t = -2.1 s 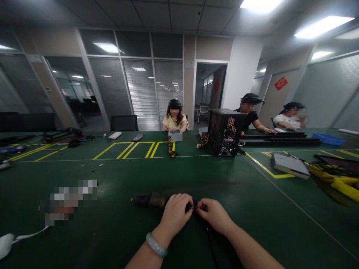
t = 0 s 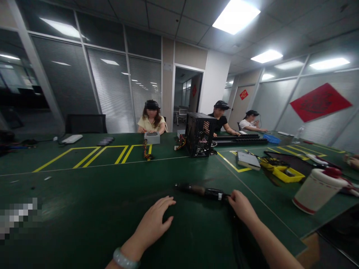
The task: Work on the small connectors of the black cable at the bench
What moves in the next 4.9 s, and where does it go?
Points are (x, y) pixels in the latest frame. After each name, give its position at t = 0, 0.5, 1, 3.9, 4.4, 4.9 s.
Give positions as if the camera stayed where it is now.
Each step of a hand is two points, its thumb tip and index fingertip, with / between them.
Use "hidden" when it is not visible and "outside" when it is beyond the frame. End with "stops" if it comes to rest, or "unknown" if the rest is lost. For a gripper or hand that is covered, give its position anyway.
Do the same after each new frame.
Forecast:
black electric screwdriver: (202, 191) (269, 191) hidden hidden hidden (240, 218)
black cable with connectors: (237, 235) (294, 254) hidden hidden hidden hidden
right hand: (230, 197)/(232, 201) (294, 213)/(295, 224) unknown

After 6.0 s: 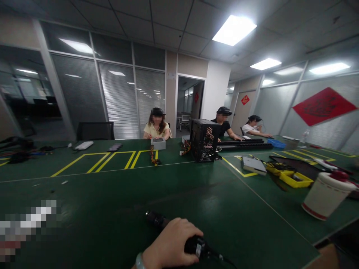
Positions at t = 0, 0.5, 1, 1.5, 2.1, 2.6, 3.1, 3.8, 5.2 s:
black electric screwdriver: (171, 229) (171, 230) (150, 220) (136, 218) (141, 214) stops
black cable with connectors: (225, 260) (225, 260) (211, 218) (191, 216) (201, 237) (190, 241) (195, 244) (192, 241) (191, 235)
left hand: (200, 266)/(205, 236) (197, 258)/(201, 235) (176, 226)/(177, 209) (164, 216)/(164, 203) (170, 213)/(172, 202) (171, 211)/(173, 204) (172, 210)/(175, 205) (172, 214)/(175, 213) (174, 213)/(175, 213)

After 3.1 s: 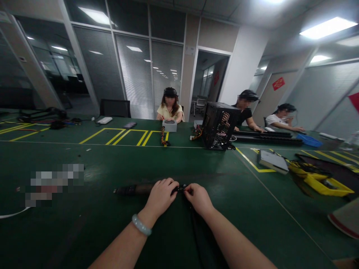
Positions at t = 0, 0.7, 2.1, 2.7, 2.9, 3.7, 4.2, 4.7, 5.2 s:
black cable with connectors: (194, 226) (192, 223) (192, 218) (192, 220) stops
left hand: (175, 192)/(179, 187) (175, 194)/(178, 194) stops

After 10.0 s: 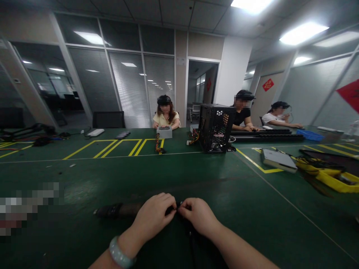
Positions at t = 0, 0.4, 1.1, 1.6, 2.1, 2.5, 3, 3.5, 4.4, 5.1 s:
black cable with connectors: (191, 244) (192, 245) (195, 254) (194, 255) (196, 259) (196, 258) (197, 260) (196, 260) (194, 255) (193, 250)

